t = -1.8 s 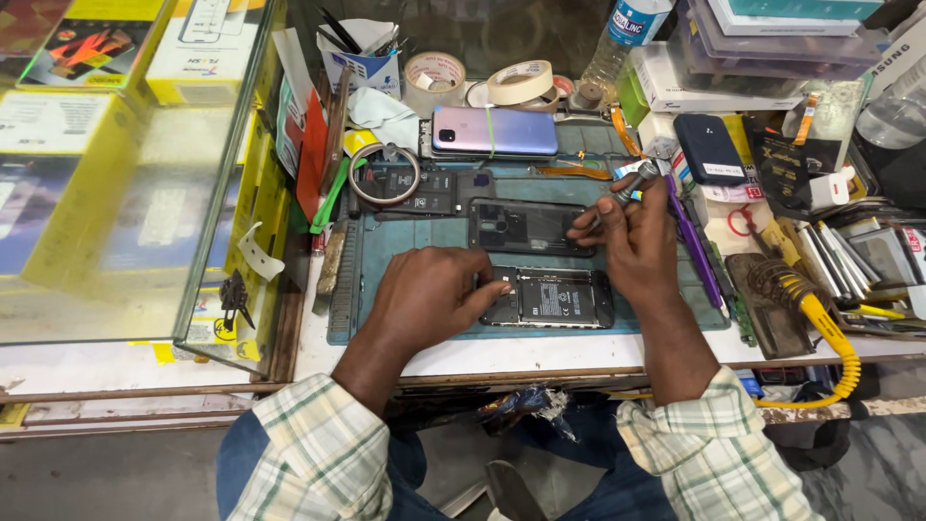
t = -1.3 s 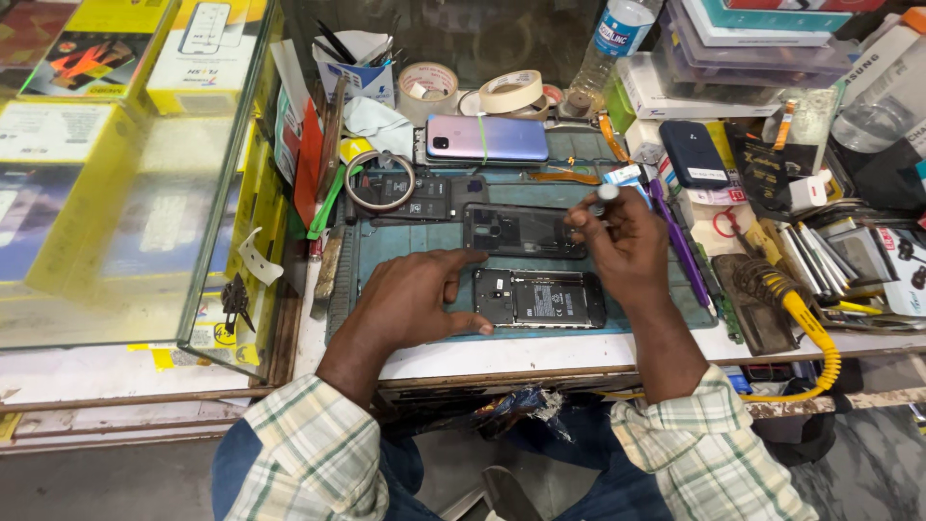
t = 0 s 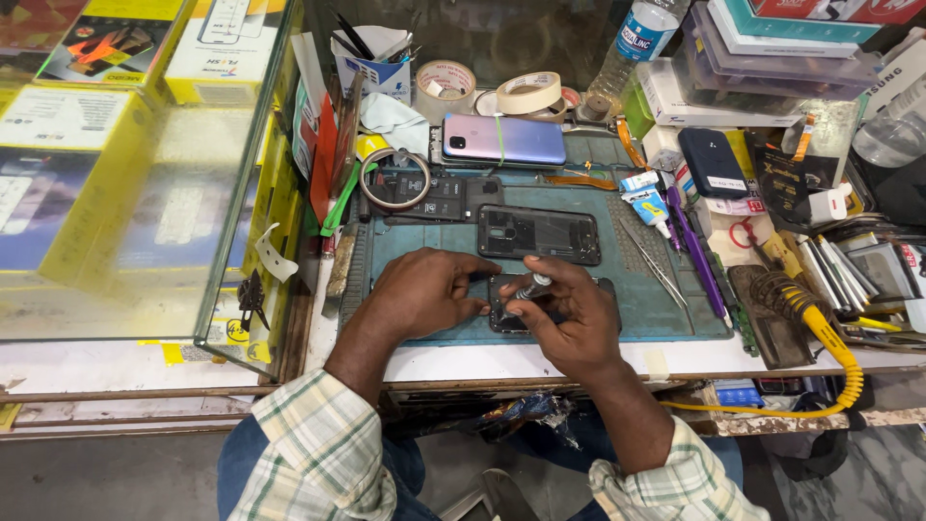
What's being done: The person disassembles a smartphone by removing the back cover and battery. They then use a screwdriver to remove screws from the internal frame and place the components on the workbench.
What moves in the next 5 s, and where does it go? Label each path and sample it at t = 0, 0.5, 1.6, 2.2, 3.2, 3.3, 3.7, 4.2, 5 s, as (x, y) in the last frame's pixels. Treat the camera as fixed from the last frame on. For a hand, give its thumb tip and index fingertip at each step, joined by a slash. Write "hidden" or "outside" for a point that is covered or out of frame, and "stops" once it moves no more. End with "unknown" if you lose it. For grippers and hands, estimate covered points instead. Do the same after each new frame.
small grey precision screwdriver: (528, 288) (525, 296) (516, 295) (511, 300) (520, 292) stops
right hand: (516, 308)/(530, 259) (502, 315)/(530, 268) (498, 312)/(520, 265) (519, 308)/(512, 266) (535, 305)/(519, 254) (516, 307)/(522, 257) (538, 304)/(519, 251) (540, 303)/(519, 248) (502, 309)/(520, 247)

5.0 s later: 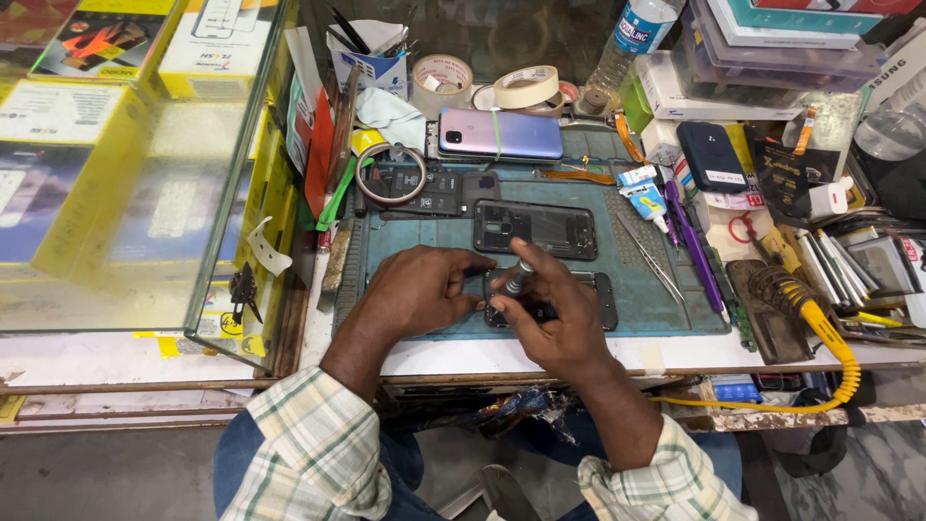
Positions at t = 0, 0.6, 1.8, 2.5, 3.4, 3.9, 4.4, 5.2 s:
small grey precision screwdriver: (512, 284) (619, 193) (525, 274) stops
right hand: (497, 304)/(515, 242) (594, 202)/(611, 187) (506, 293)/(529, 229) (494, 302)/(524, 244) (509, 295)/(521, 243) (508, 292)/(522, 238) (512, 290)/(519, 241) (541, 296)/(519, 239)

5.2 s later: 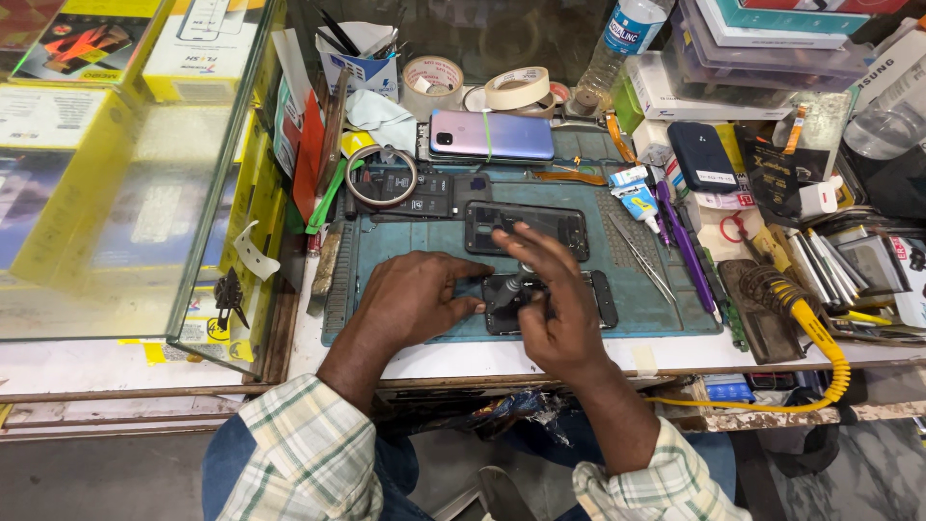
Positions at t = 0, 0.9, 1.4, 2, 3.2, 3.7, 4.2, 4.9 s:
small grey precision screwdriver: (515, 282) (520, 279) (564, 238) (608, 191) (535, 218) (514, 233) (514, 237) (507, 242)
left hand: (481, 315)/(487, 271) (480, 313)/(486, 269) (478, 317)/(483, 272) (472, 293)/(483, 269) (480, 311)/(469, 278) (483, 308)/(459, 288) (483, 309)/(462, 287) (483, 310)/(448, 300)
right hand: (533, 298)/(511, 241) (495, 307)/(516, 245) (543, 263)/(581, 190) (590, 198)/(599, 189) (514, 236)/(542, 168) (498, 252)/(515, 197) (489, 256)/(514, 205) (484, 262)/(501, 211)

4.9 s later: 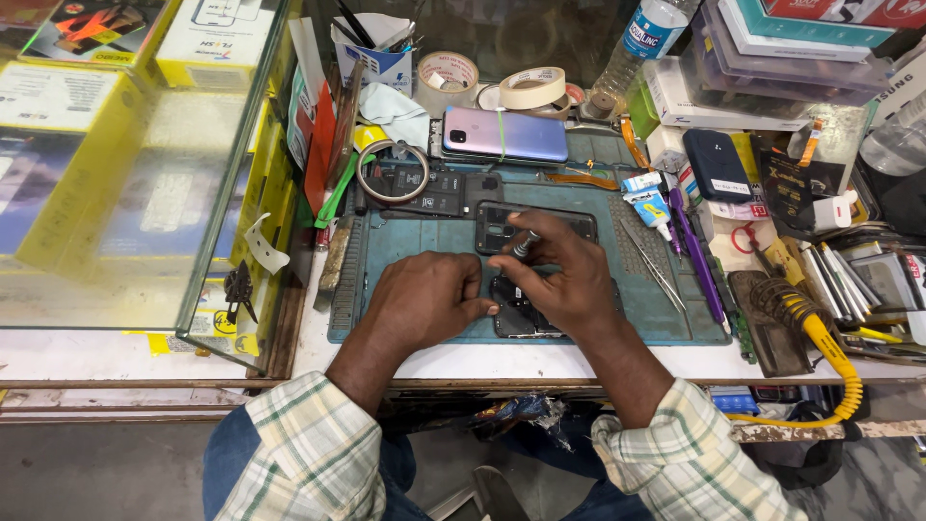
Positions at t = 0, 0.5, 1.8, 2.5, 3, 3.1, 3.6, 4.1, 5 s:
small grey precision screwdriver: (522, 246) (523, 244) (524, 244) (523, 244) (526, 242) (527, 242) (527, 241) (525, 240) (541, 233)
right hand: (497, 265)/(518, 214) (498, 267)/(516, 210) (547, 263)/(517, 200) (546, 265)/(514, 208) (553, 266)/(520, 203) (519, 262)/(521, 202) (517, 264)/(522, 205) (516, 267)/(525, 203) (525, 254)/(560, 182)

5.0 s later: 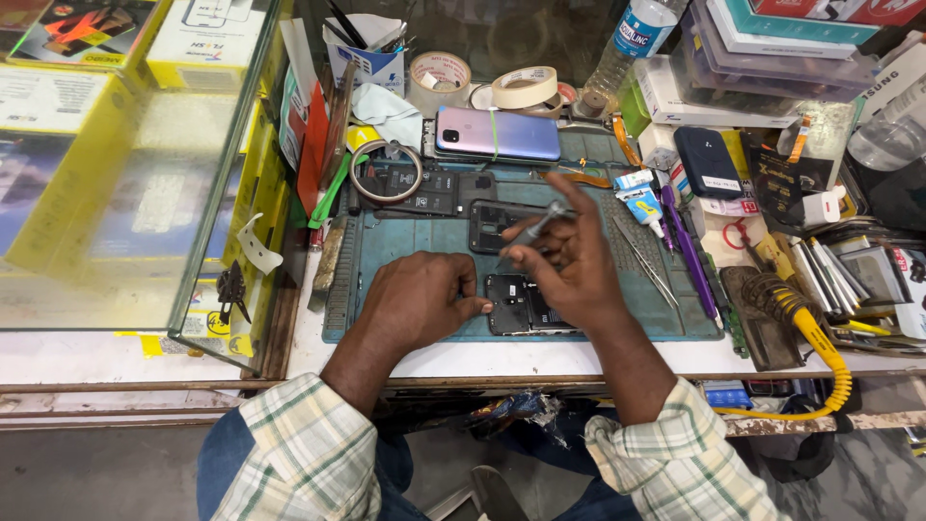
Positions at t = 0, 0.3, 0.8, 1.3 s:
small grey precision screwdriver: (532, 230) (531, 231) (595, 200) (614, 196)
right hand: (516, 252)/(550, 179) (511, 254)/(534, 184) (562, 208)/(580, 190) (589, 200)/(600, 189)

